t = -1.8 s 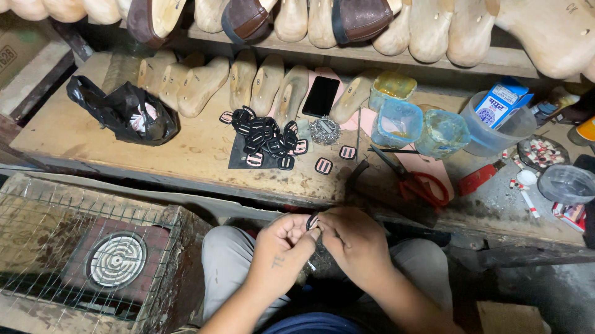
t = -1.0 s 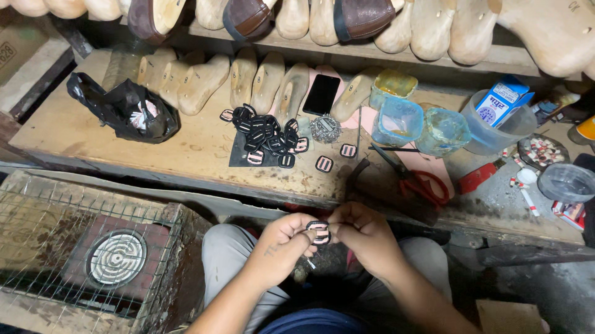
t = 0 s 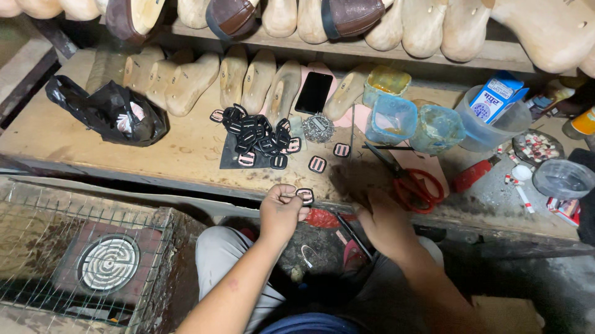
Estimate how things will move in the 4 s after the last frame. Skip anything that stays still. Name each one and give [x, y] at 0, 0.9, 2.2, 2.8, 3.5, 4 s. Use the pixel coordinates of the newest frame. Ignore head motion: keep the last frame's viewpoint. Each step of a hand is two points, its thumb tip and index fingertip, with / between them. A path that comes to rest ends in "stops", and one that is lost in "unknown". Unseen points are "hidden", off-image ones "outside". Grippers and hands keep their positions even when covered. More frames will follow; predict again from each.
wooden-handled cobbler's hammer: [370, 192] [366, 192] [363, 192] [362, 190] [357, 191] [358, 193]
left hand: [300, 196]/[296, 190] [291, 209]/[291, 203] [289, 159]/[290, 153] [322, 172]/[319, 158] [321, 172]/[317, 163] [320, 173]/[316, 166]
right hand: [357, 206]/[364, 192] [357, 198]/[361, 181] [360, 204]/[361, 182] [353, 197]/[357, 178] [336, 167]/[341, 164] [337, 167]/[339, 164]

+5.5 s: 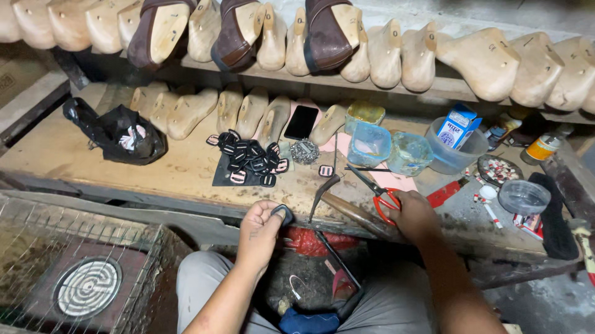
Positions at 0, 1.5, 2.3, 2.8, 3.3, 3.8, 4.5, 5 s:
black and pink buckle: [282, 214] [267, 217] [266, 221] [267, 222] [268, 216] [265, 223] [268, 223] [261, 215]
red-handled scissors: [381, 193] [301, 264] stops
left hand: [282, 212]/[281, 207] [254, 218]/[261, 208] [255, 219]/[262, 213] [257, 221]/[264, 213] [261, 224]/[262, 214] [254, 213]/[264, 216] [255, 215]/[267, 222] [259, 222]/[255, 215]
right hand: [388, 211]/[394, 196] [320, 269]/[297, 281] [302, 283]/[303, 286] [303, 286]/[307, 291] [306, 285]/[299, 287] [308, 280]/[305, 281] [305, 283]/[311, 290] [305, 283]/[299, 286]

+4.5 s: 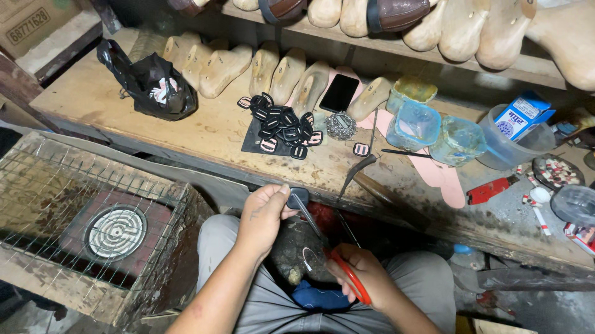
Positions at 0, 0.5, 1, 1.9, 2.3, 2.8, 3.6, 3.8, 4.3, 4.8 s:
black and pink buckle: [297, 198] [290, 188] [296, 199] [295, 188] [294, 198] [294, 201] [299, 197] [298, 202] [323, 221] [317, 226]
red-handled scissors: [328, 248] [327, 245] [329, 248] [327, 244] [328, 247] [327, 248] [408, 178] [415, 178] stops
left hand: [285, 187]/[296, 196] [288, 194]/[285, 187] [286, 190]/[291, 197] [289, 195]/[290, 185] [283, 188]/[290, 193] [284, 188]/[289, 200] [287, 199]/[291, 198] [294, 206]/[293, 186] [308, 229]/[318, 219] [316, 234]/[320, 216]
right hand: [328, 262]/[332, 269] [329, 262]/[321, 264] [331, 261]/[328, 266] [329, 262]/[323, 264] [332, 261]/[325, 264] [327, 265]/[334, 268] [410, 196]/[424, 191] [419, 194]/[430, 183] [337, 221]/[332, 216] [327, 231]/[326, 222]

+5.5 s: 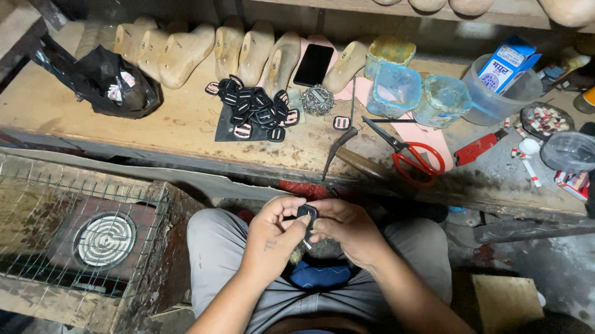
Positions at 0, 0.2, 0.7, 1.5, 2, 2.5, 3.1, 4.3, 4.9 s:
black and pink buckle: [307, 216] [305, 216] [309, 221] [313, 232] [307, 231] [306, 233] [307, 230] [297, 158] [298, 158]
wooden-handled cobbler's hammer: [363, 165] [363, 165] [363, 165] [363, 165] [363, 165] [363, 165] [363, 165] [329, 167] [324, 168]
left hand: [305, 220]/[305, 203] [304, 222]/[304, 204] [306, 228]/[306, 208] [306, 239]/[311, 227] [302, 236]/[305, 230] [300, 236]/[306, 224] [302, 234]/[308, 223] [295, 167]/[290, 153] [298, 164]/[292, 151]
right hand: [316, 224]/[309, 212] [316, 223]/[311, 219] [321, 229]/[317, 224] [314, 235]/[318, 222] [313, 239]/[314, 230] [321, 235]/[314, 235] [318, 229]/[317, 221] [328, 175]/[327, 154] [315, 172]/[314, 152]

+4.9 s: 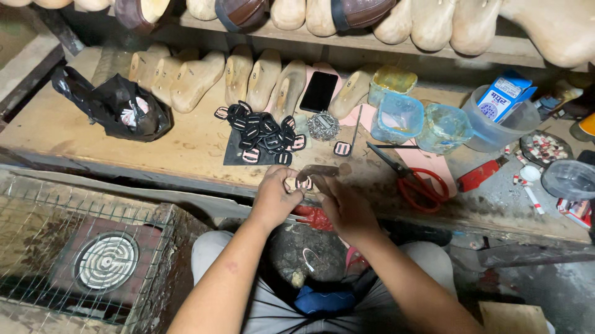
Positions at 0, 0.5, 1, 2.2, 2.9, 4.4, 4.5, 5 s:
black and pink buckle: [303, 183] [300, 177] [309, 211] [304, 214] [308, 219] [313, 242] stops
black and pink buckle: [342, 148] [342, 148] [342, 148] [342, 148] [342, 148] [342, 148] [342, 148] [322, 173]
wooden-handled cobbler's hammer: [331, 195] [359, 207] [349, 251] [352, 266] [352, 260] [392, 186] [393, 189] [389, 193]
left hand: [304, 189]/[298, 176] [300, 185]/[302, 184] [313, 224]/[310, 221] [298, 216]/[304, 204] [303, 220]/[310, 214] [311, 193]/[312, 189] [322, 183]/[323, 177] [339, 158]/[345, 148]
right hand: [321, 197]/[320, 177] [347, 215]/[354, 195] [327, 247]/[335, 244] [322, 258]/[337, 258] [327, 255]/[342, 256] [377, 182]/[383, 184] [377, 186]/[380, 183] [371, 186]/[373, 176]

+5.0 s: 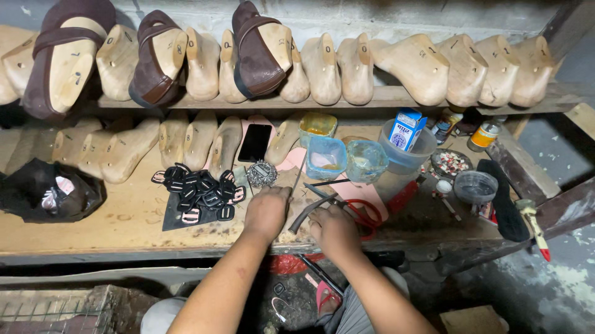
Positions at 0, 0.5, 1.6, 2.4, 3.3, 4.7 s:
black and pink buckle: [264, 220] [248, 249] [237, 259] [237, 264] [238, 258] [241, 269]
red-handled scissors: [340, 204] [341, 205] [285, 301] [288, 300] [288, 304] [291, 305]
left hand: [281, 201]/[286, 191] [248, 245]/[248, 240] [228, 260]/[229, 247] [229, 264]/[237, 252] [236, 265]/[238, 251] [230, 257]/[242, 265]
right hand: [314, 222]/[315, 212] [349, 218]/[352, 208] [303, 315]/[281, 314] [298, 317]/[292, 317] [302, 322]/[289, 321] [300, 326]/[299, 324]

